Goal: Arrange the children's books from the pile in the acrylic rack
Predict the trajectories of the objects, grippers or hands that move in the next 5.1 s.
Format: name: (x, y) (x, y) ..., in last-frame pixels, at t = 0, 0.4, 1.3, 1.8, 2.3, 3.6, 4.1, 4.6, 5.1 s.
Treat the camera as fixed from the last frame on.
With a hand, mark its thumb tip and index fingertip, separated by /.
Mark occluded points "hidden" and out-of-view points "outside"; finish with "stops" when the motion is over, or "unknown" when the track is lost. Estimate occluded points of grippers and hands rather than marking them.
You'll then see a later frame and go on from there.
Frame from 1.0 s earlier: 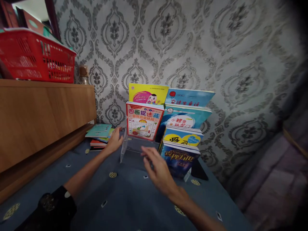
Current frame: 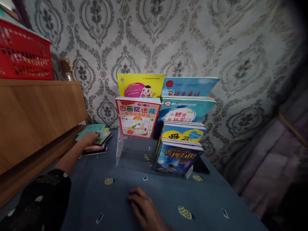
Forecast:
Journey to the West book with teal back cover: (90, 133) (90, 133) (89, 141) (84, 156) (81, 195) outside outside stops
right hand: (134, 205)/(126, 200) (134, 204)/(126, 200) (133, 204)/(124, 204) (132, 205)/(124, 204) (131, 205)/(123, 205) (140, 201)/(136, 188) (152, 207)/(147, 193) (152, 206)/(148, 191) (154, 204)/(150, 186)

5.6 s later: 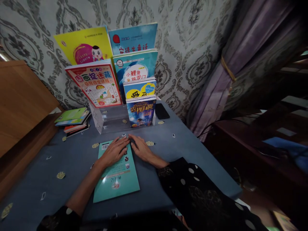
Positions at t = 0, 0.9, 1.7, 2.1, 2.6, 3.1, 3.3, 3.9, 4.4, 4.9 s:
left hand: (127, 148)/(131, 141) (130, 182)/(139, 174) (130, 208)/(136, 188) (113, 209)/(110, 187) (110, 206)/(110, 186) (113, 205)/(111, 186) (115, 202)/(114, 180) (112, 148)/(113, 138) (113, 146)/(116, 138) (118, 157)/(122, 148)
right hand: (132, 144)/(127, 135) (128, 147)/(125, 140) (128, 147)/(124, 141) (126, 151)/(121, 146) (98, 172)/(92, 163) (116, 147)/(115, 138) (118, 150)/(118, 138) (122, 171)/(119, 153) (132, 194)/(121, 181) (135, 209)/(125, 203)

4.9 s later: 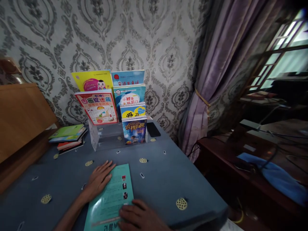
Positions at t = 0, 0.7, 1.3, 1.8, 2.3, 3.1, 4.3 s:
Journey to the West book with teal back cover: (111, 198) (109, 161) (111, 173) stops
left hand: (111, 175)/(115, 165) (88, 162)/(106, 157) (99, 167)/(99, 161) (105, 161)/(101, 154) (116, 158)/(114, 150) (123, 155)/(125, 149) (125, 183)/(132, 174)
right hand: outside/(115, 228) (123, 161)/(120, 159) (124, 168)/(121, 160) (125, 165)/(121, 161) (125, 166)/(121, 162) (126, 164)/(122, 163) (128, 160)/(123, 159)

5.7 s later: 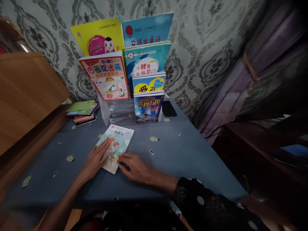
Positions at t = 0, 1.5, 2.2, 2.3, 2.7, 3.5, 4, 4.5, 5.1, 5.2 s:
Journey to the West book with teal back cover: (113, 148) (116, 154) (116, 155) (117, 157) (123, 157) stops
left hand: (108, 153)/(110, 143) (138, 158)/(135, 140) (126, 140)/(126, 133) (125, 139)/(123, 135) (121, 140)/(119, 137) (141, 142)/(142, 133) (140, 154)/(144, 143) (139, 193)/(151, 176) (133, 151)/(132, 137) (127, 148)/(127, 135)
right hand: (121, 164)/(118, 165) (139, 147)/(135, 142) (138, 148)/(142, 151) (139, 146)/(141, 150) (141, 141)/(137, 137) (142, 140)/(139, 130) (143, 138)/(139, 131) (142, 139)/(137, 134) stops

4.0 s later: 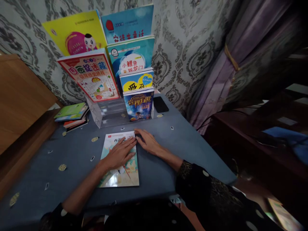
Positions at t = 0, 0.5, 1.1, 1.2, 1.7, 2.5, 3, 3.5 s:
Journey to the West book with teal back cover: (119, 159) (119, 159) (119, 159) (119, 159) (119, 159) (119, 159) (120, 156) (122, 150)
left hand: (135, 154)/(138, 142) (137, 194)/(147, 175) (128, 151)/(126, 137) (122, 149)/(121, 136) (113, 176)/(113, 155) (132, 169)/(130, 150) (104, 142)/(105, 140) (106, 133)/(114, 133)
right hand: (137, 137)/(132, 130) (136, 139)/(131, 134) (136, 139)/(131, 134) (136, 139)/(131, 135) (135, 140)/(130, 135) (136, 143)/(130, 138) (126, 152)/(125, 140) (133, 138)/(137, 128)

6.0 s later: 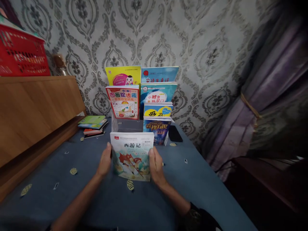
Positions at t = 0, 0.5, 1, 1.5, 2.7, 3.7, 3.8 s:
Journey to the West book with teal back cover: (132, 156) (133, 154) (124, 95) (125, 95) (124, 102) (126, 103) (126, 104)
left hand: (111, 142)/(118, 149) (122, 153)/(122, 150) unknown
right hand: (151, 149)/(143, 149) (148, 149)/(148, 153) (141, 101)/(141, 104) (139, 98)/(139, 100) (134, 103)/(136, 105) (133, 114)/(136, 111) (132, 114)/(136, 111)

